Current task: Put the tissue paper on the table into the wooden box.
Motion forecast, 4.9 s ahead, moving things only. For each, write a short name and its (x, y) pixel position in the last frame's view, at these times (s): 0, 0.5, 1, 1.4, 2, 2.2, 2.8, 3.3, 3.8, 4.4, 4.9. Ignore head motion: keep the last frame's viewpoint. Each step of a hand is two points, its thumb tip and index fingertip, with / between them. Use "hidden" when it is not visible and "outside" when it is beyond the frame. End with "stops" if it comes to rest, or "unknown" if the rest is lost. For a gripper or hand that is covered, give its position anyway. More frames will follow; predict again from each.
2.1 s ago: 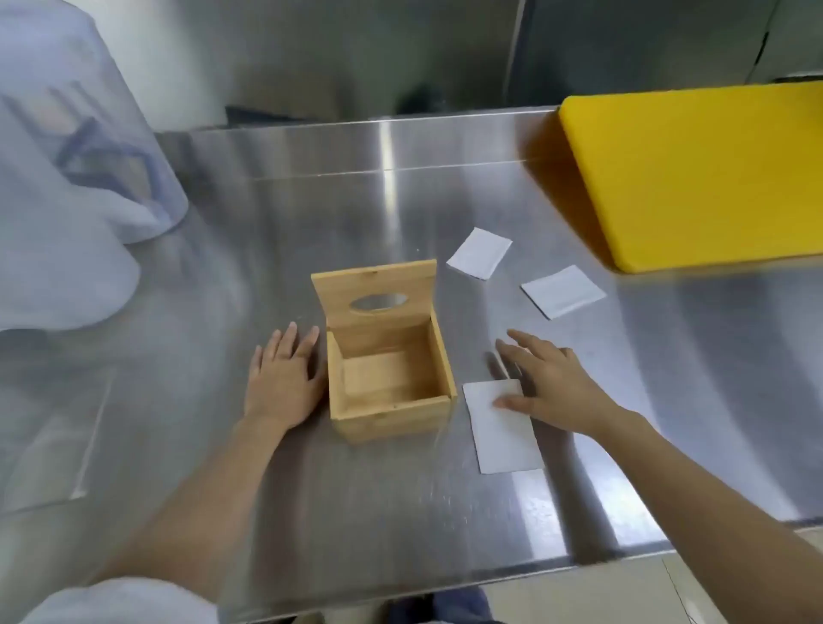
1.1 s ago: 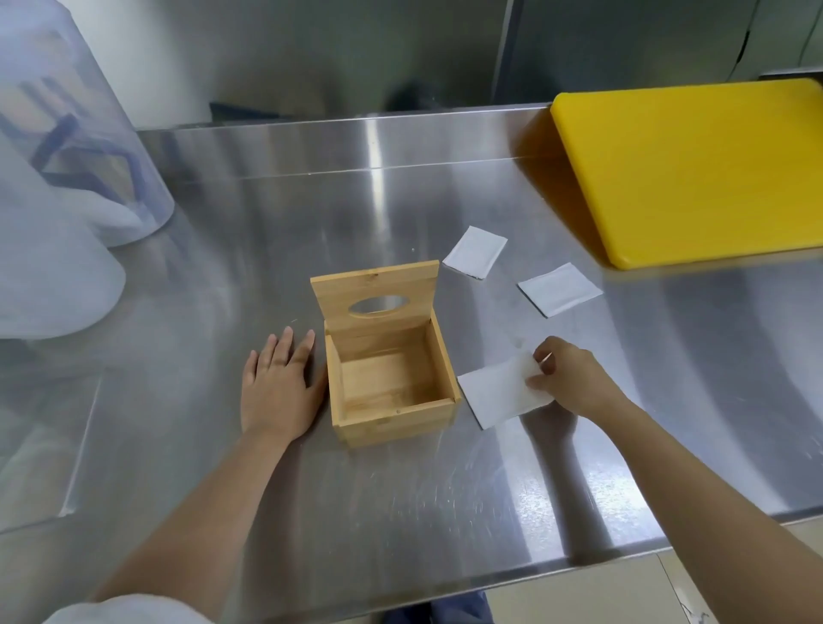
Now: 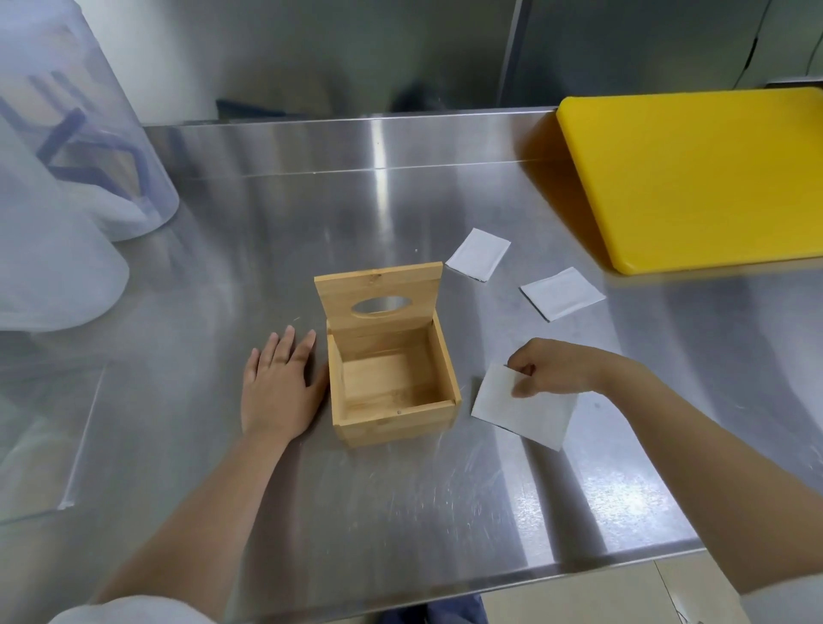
white folded tissue: (523, 408) (462, 368) (401, 392) (383, 394) (391, 391) (391, 391) (391, 391) (391, 391) (391, 391) hidden hidden
white folded tissue: (562, 295) (562, 295) (562, 295) (562, 295) (562, 295) (562, 295) (562, 293) (558, 295) (467, 379) (381, 392) (388, 388)
right hand: (517, 391)/(529, 390) (456, 344)/(467, 353) (390, 367)/(384, 352) (382, 362)/(368, 349) (487, 307)/(478, 300) (557, 292)/(539, 279) (554, 291)/(544, 273) (555, 270)/(549, 276) (457, 358)/(464, 361) (375, 360)/(380, 370) (387, 346)/(377, 351)

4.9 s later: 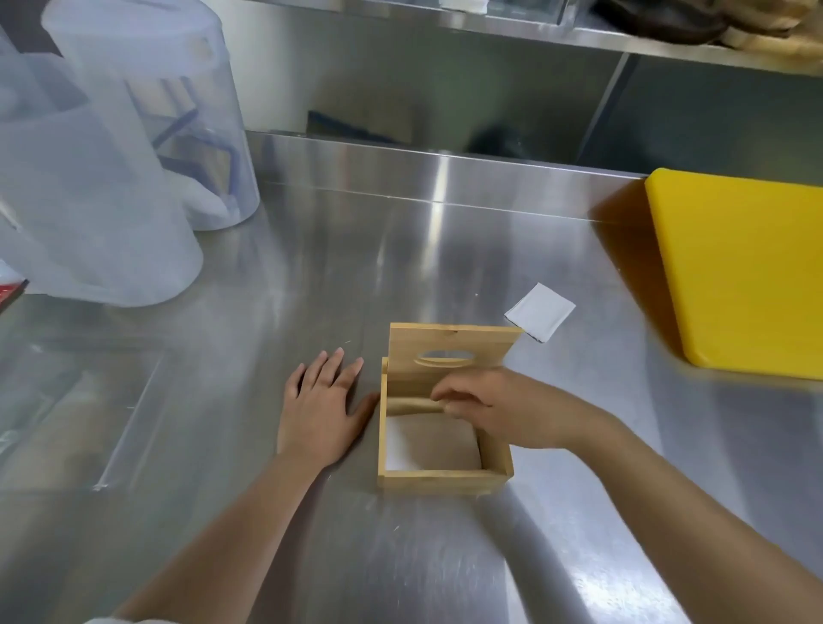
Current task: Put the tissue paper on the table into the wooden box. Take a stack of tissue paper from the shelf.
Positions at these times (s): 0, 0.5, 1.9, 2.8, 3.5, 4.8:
white folded tissue: (540, 313) (533, 310) (538, 336) (497, 484) (428, 450) hidden
left hand: (370, 391)/(358, 354) (371, 388)/(359, 354) (372, 382)/(356, 353) (369, 389)/(359, 353) (372, 387)/(359, 354) (377, 178)/(377, 175)
right hand: (441, 400)/(428, 400) (547, 337)/(535, 329) (531, 311)/(533, 319) (495, 445)/(499, 453) (427, 417)/(428, 417) (568, 166)/(532, 156)

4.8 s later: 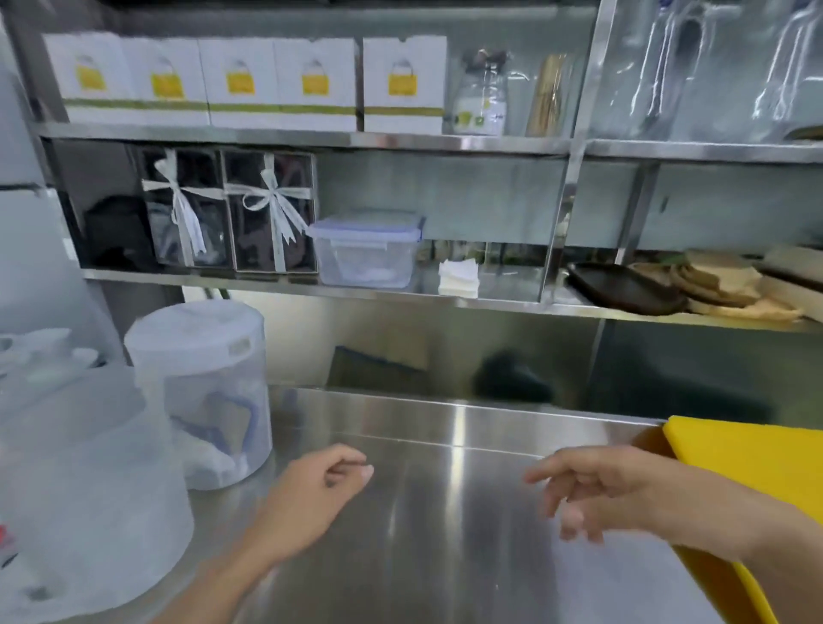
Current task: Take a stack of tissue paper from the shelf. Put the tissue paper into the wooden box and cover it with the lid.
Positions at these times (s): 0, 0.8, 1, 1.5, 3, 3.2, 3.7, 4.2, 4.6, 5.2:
stack of white tissues: (458, 278) (458, 278) (461, 278) (456, 281) (479, 354) (492, 344) (522, 353) (502, 444) (484, 580) outside
left hand: (372, 474)/(372, 473) (451, 260)/(453, 240) (471, 279)/(453, 251) (461, 287)/(448, 274) (471, 322)/(466, 331) (500, 299)/(474, 302) (529, 321)/(506, 323) (487, 439)/(478, 449) (440, 613)/(421, 622) outside
right hand: (557, 530)/(520, 493) (491, 264)/(496, 261) (479, 266)/(492, 263) (471, 264)/(459, 285) (510, 333)/(502, 336) (541, 326)/(511, 349) (640, 369)/(549, 392) (569, 490)/(546, 493) outside/(543, 607) outside

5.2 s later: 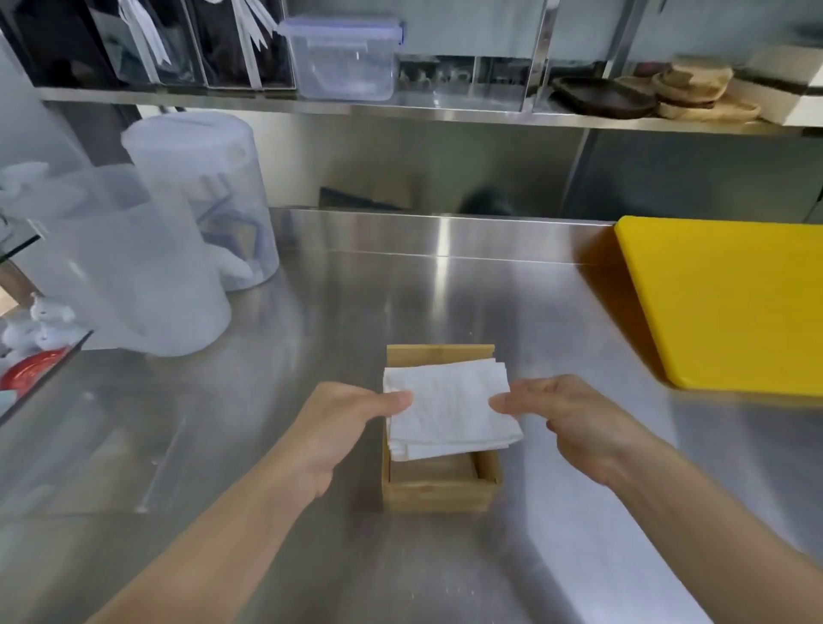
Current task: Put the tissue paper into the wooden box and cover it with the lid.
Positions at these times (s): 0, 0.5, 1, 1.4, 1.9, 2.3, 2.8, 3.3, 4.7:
stack of white tissues: (449, 408) (422, 438) (429, 442) (430, 446) (434, 445) (424, 441) (442, 438) (427, 440) (395, 483)
left hand: (416, 393)/(411, 404) (411, 419)/(382, 459) (413, 419)/(401, 447) (417, 432)/(403, 440) (414, 433)/(410, 414) (454, 485)/(454, 460) (444, 458)/(441, 454) (423, 498)/(439, 461) (406, 401)/(401, 382)
right hand: (489, 407)/(486, 409) (458, 433)/(488, 426) (466, 434)/(474, 450) (468, 439)/(468, 437) (483, 438)/(468, 428) (463, 446)/(468, 452) (490, 456)/(497, 455) (464, 435)/(478, 441) (487, 392)/(468, 404)

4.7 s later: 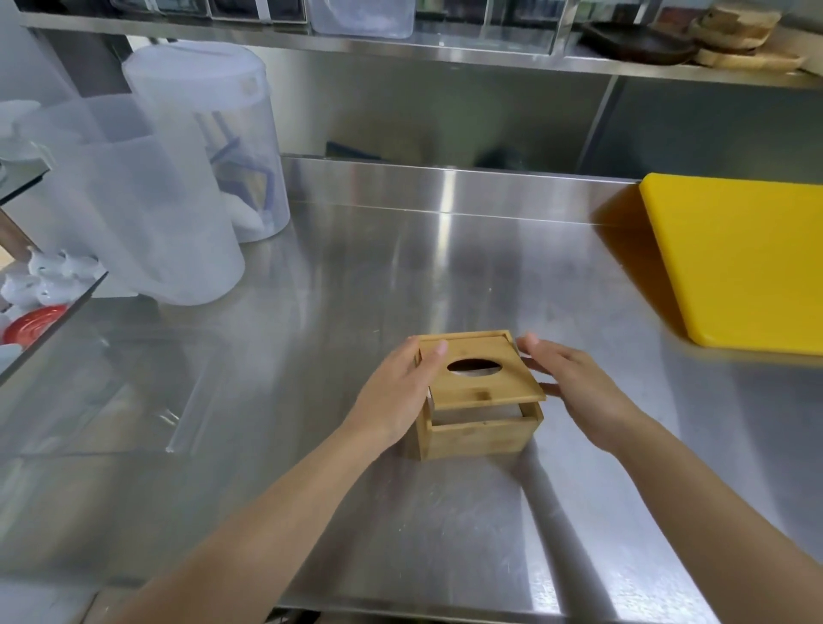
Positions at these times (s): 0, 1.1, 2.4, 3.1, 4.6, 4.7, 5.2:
stack of white tissues: (476, 413) (476, 413) hidden hidden (474, 363) (478, 360) (501, 347)
left hand: (441, 344)/(430, 329) (493, 398)/(459, 329) (492, 404)/(460, 331) (491, 404)/(465, 335) (476, 383)/(459, 382) (466, 373)/(455, 377) (457, 373)/(455, 371)
right hand: (522, 338)/(502, 350) (497, 378)/(505, 351) (456, 369)/(457, 368) (484, 391)/(479, 394) (474, 369)/(467, 363) (473, 375)/(470, 370) (489, 373)/(495, 380)

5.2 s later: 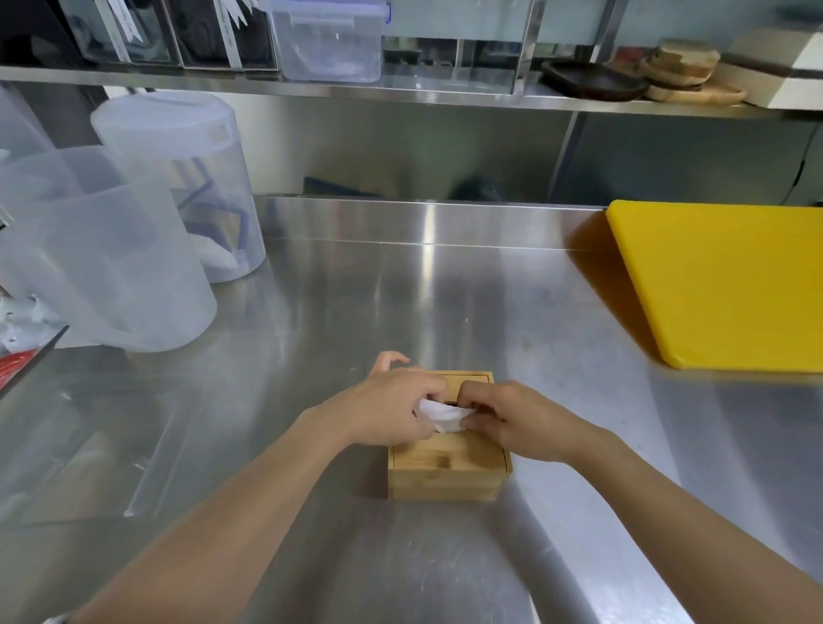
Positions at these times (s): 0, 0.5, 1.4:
left hand: (430, 414)/(427, 413) (433, 406)/(423, 406) (412, 400)/(408, 397)
right hand: (462, 413)/(467, 421) (457, 401)/(459, 404) (464, 400)/(476, 408)

